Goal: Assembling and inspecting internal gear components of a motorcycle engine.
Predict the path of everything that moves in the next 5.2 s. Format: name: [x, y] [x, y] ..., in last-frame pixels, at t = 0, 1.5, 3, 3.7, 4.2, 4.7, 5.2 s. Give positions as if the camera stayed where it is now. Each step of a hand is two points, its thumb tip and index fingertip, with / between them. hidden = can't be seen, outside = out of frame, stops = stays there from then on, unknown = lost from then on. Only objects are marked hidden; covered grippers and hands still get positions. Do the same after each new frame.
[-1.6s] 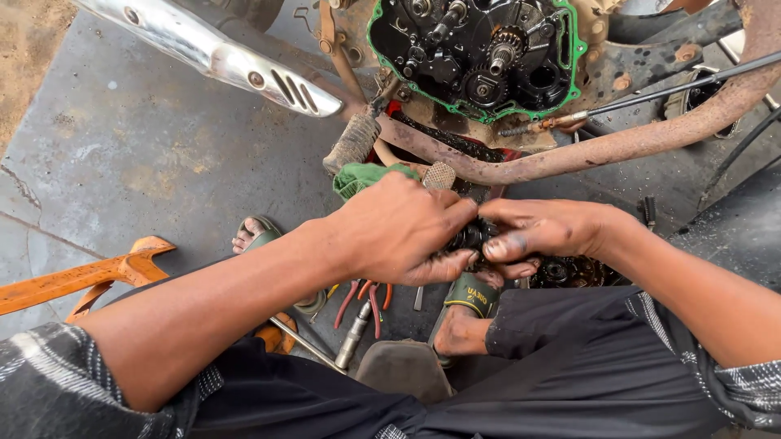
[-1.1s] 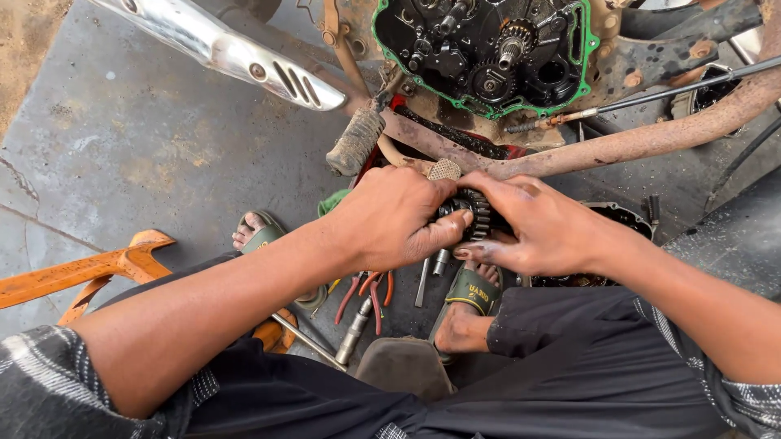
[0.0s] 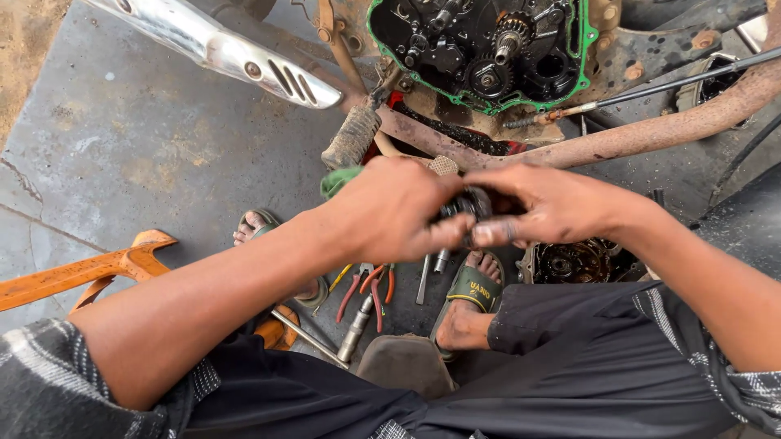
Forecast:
black gear and shaft assembly: [466, 209] [470, 196] [474, 216] [471, 180] [467, 181] [469, 184] [470, 188]
green rag: [339, 182] [395, 267] [352, 162] [395, 252] [402, 258] [398, 263] [396, 293]
left hand: [462, 225]/[446, 199] [461, 200]/[444, 191] [467, 231]/[445, 193] [461, 173]/[445, 173] [457, 176]/[439, 173] [462, 185]/[450, 173] [464, 189]/[447, 176]
right hand: [471, 246]/[454, 192] [465, 242]/[459, 166] [481, 255]/[466, 193] [466, 219]/[467, 148] [464, 215]/[457, 138] [474, 220]/[465, 148] [468, 224]/[459, 146]

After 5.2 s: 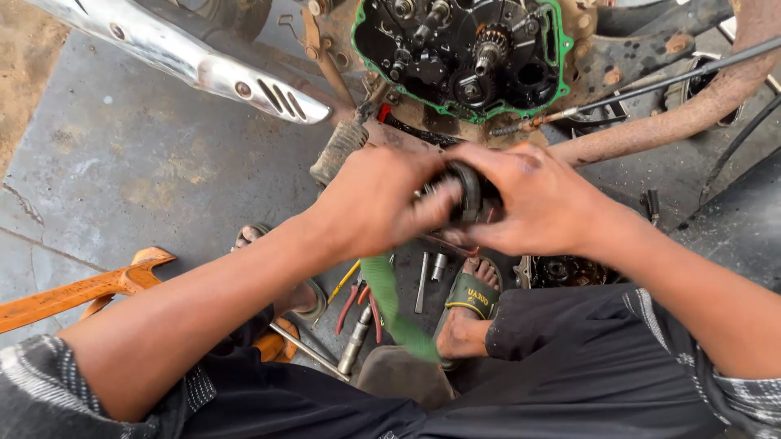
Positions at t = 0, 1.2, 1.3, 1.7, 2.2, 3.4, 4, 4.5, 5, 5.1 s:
black gear and shaft assembly: [460, 193] [477, 227] [474, 213] [468, 211] [468, 207] [464, 203] [460, 202] stops
green rag: [389, 299] [359, 179] [357, 180] [340, 196] hidden hidden [379, 258] stops
left hand: [454, 194]/[437, 181] [466, 243]/[438, 210] [468, 233]/[439, 199] [463, 229]/[431, 198] [464, 219]/[430, 196] [457, 200]/[436, 191] [455, 179]/[422, 215] [453, 171]/[424, 218] stops
right hand: [460, 228]/[449, 152] [485, 268]/[448, 210] [483, 255]/[450, 195] [476, 244]/[458, 163] [466, 238]/[458, 180] [464, 235]/[455, 172] [461, 229]/[456, 166] [459, 222]/[454, 162] stops

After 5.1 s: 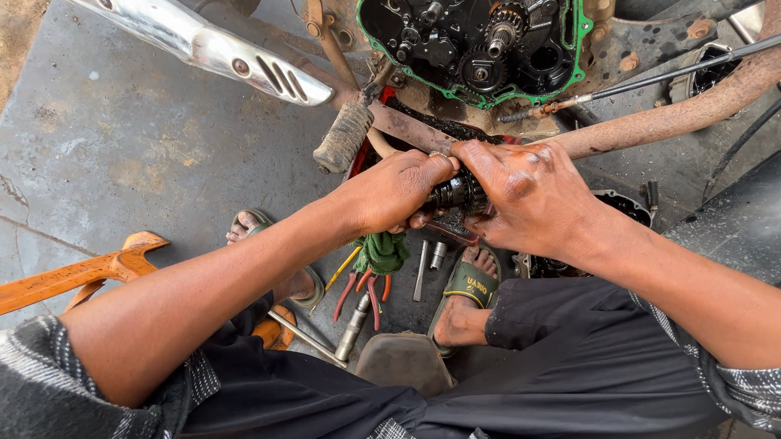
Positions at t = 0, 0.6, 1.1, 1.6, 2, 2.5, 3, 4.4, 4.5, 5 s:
black gear and shaft assembly: [458, 193] [457, 195] [454, 196] [455, 195] [455, 195] [459, 191] [479, 172] [480, 208] stops
green rag: [383, 252] [383, 257] [383, 260] [383, 261] [385, 260] [385, 254] hidden [365, 140] stops
left hand: [455, 160]/[429, 214] [451, 161]/[438, 210] [449, 162]/[439, 207] [448, 161]/[443, 203] [450, 160]/[442, 207] [453, 157]/[442, 209] [465, 215]/[448, 137] [466, 235]/[454, 179] stops
right hand: [459, 214]/[458, 147] [481, 213]/[454, 150] [479, 216]/[455, 149] [481, 216]/[453, 147] [483, 215]/[453, 147] [467, 213]/[459, 146] [481, 213]/[475, 143] [481, 248]/[454, 164] [482, 248]/[454, 160] [481, 253]/[462, 160]

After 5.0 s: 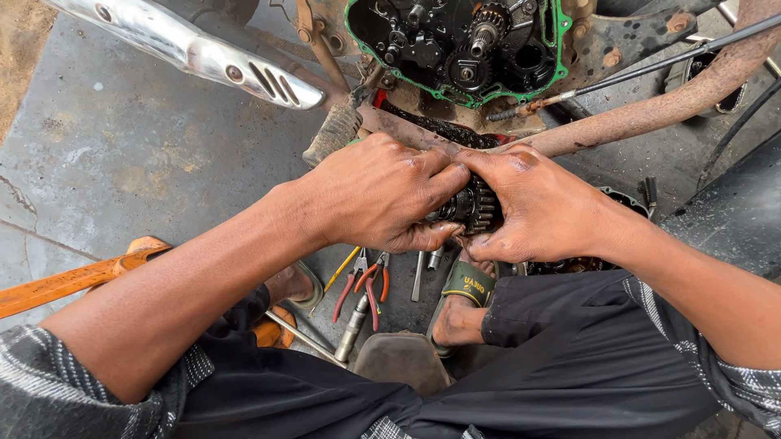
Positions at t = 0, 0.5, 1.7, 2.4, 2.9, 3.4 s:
left hand: [453, 230]/[443, 177] [454, 231]/[447, 176] [459, 221]/[448, 173] [461, 216]/[442, 178] [463, 214]/[442, 178] [458, 223]/[442, 184]
right hand: [473, 248]/[454, 157] [474, 247]/[444, 156] [472, 237]/[454, 168] [467, 233]/[455, 173] [466, 231]/[463, 176] [472, 236]/[451, 175]

